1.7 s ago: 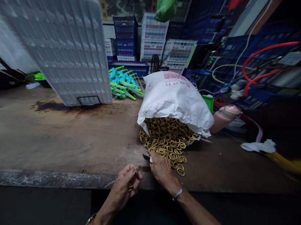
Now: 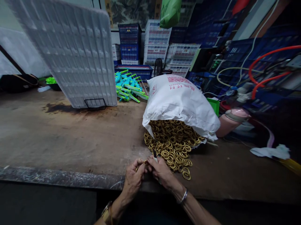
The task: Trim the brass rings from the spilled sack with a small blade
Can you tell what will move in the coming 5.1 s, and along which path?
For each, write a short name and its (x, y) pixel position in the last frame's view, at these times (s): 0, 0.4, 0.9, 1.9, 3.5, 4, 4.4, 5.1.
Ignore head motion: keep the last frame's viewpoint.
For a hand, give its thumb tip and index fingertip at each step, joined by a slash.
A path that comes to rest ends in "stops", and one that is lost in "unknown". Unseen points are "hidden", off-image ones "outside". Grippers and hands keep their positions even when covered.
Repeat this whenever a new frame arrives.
small blade with white handle: (155, 156) (153, 161) (147, 167) (148, 162) (154, 155) (153, 161) (155, 158) (147, 169)
brass ring: (146, 162) (145, 165) (142, 164) (143, 169) hidden hidden hidden hidden
brass ring: hidden hidden hidden hidden (145, 158) (146, 162) (147, 165) (144, 164)
left hand: (148, 162)/(147, 167) (145, 163)/(145, 172) (144, 162)/(142, 167) (143, 168)/(143, 174) (145, 162)/(144, 162) (147, 166)/(147, 167) (149, 164)/(148, 171) (147, 164)/(145, 169)
right hand: (148, 157)/(149, 166) (147, 160)/(147, 166) (153, 171)/(146, 169) (153, 166)/(150, 166) (144, 158)/(145, 160) (147, 160)/(146, 162) (149, 160)/(148, 164) (153, 171)/(146, 168)

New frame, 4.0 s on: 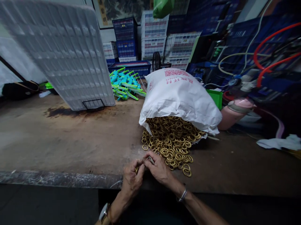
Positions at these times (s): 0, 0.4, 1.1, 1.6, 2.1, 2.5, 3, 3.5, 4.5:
small blade with white handle: (151, 160) (153, 156) (146, 168) (160, 154) (157, 168) (156, 163) (157, 155) (155, 160) (150, 167)
handful of brass rings: (136, 169) hidden hidden (131, 178) (132, 177) (137, 180) hidden hidden hidden
brass ring: (143, 161) (145, 164) (141, 164) (136, 164) hidden hidden hidden hidden hidden
brass ring: hidden hidden hidden (157, 169) (154, 165) (152, 162) (150, 158) (148, 160) (144, 164)
left hand: (145, 165)/(145, 166) (146, 163)/(146, 170) (144, 163)/(143, 169) (134, 163)/(137, 169) (135, 164)/(136, 166) (143, 166)/(142, 169) (150, 159)/(151, 165) (151, 164)/(152, 166) (145, 162)/(144, 166)
right hand: (145, 159)/(144, 161) (147, 159)/(147, 163) (152, 170)/(145, 167) (162, 157)/(156, 153) (159, 171)/(156, 166) (158, 166)/(156, 163) (151, 157)/(152, 159) (149, 158)/(150, 164) (156, 170)/(149, 166)

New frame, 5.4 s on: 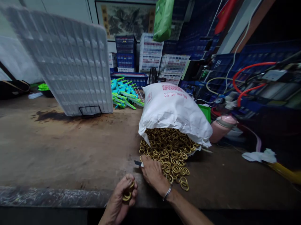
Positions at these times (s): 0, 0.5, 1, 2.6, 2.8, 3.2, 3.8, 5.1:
small blade with white handle: (140, 164) (149, 163) (153, 165) (137, 175) (142, 163) (143, 166) (146, 170) (152, 168)
handful of brass rings: (127, 194) (132, 189) (133, 177) hidden (132, 197) (131, 187) (135, 188) (138, 190)
brass ring: hidden (140, 165) (143, 170) (134, 177) (136, 176) hidden hidden hidden
brass ring: hidden hidden hidden hidden hidden (136, 172) (139, 175) (144, 178)
left hand: (133, 179)/(133, 180) (137, 171)/(136, 175) (144, 169)/(145, 175) (135, 175)/(133, 182) (135, 177)/(136, 183) (132, 169)/(135, 176) (138, 174)/(137, 176) (144, 177)/(141, 177)
right hand: (144, 166)/(142, 161) (145, 162)/(144, 163) (145, 165)/(146, 169) (144, 177)/(139, 171) (146, 168)/(141, 164) (136, 169)/(136, 177) (140, 169)/(140, 175) (144, 170)/(144, 175)

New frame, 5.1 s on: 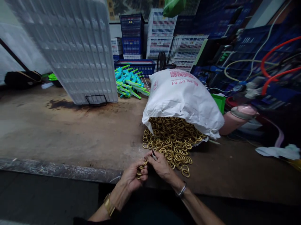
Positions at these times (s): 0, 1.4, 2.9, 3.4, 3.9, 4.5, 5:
small blade with white handle: (154, 155) (147, 166) (140, 148) (140, 148) (154, 148) (166, 153) (170, 148)
brass ring: (146, 162) (141, 166) hidden hidden hidden hidden hidden
brass ring: hidden hidden hidden hidden (148, 153) (157, 161) (159, 149)
right hand: (146, 156)/(146, 160) (154, 167)/(147, 165) (148, 147)/(145, 146) (147, 150)/(143, 145) (153, 151)/(151, 150) (158, 157)/(158, 158) (159, 147)/(159, 153)

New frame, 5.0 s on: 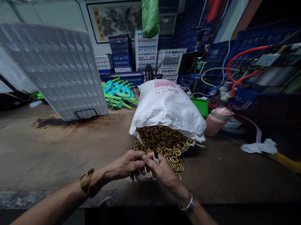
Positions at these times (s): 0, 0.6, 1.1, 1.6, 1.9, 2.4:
small blade with white handle: (156, 158) (152, 185) (149, 189) (150, 180) (145, 191) (145, 204)
brass ring: (145, 161) (144, 179) (143, 181) (133, 183) (134, 189) (139, 200)
left hand: (148, 165)/(149, 169) (143, 179)/(143, 184) (143, 183)/(143, 188) (135, 187)/(134, 193) (134, 189)/(135, 194) outside
right hand: (145, 159)/(147, 165) (152, 187)/(146, 183) (155, 194)/(146, 187) (146, 178)/(143, 178) (136, 188)/(138, 196) (143, 206)/(138, 200)

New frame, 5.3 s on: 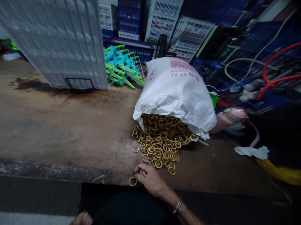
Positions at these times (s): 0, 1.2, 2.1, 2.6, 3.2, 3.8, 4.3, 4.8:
small blade with white handle: (142, 173) (142, 173) (140, 172) (143, 171) (135, 181) (144, 177) (147, 170) (148, 171)
brass ring: (133, 181) (133, 181) (132, 181) (133, 180) (132, 178) (135, 178) (137, 175) (136, 174)
right hand: (137, 176)/(134, 175) (137, 176)/(133, 174) (137, 176)/(132, 172) (137, 174)/(134, 172) (135, 182)/(132, 178) (137, 177)/(137, 178) (139, 170)/(140, 178) (142, 170)/(140, 173)

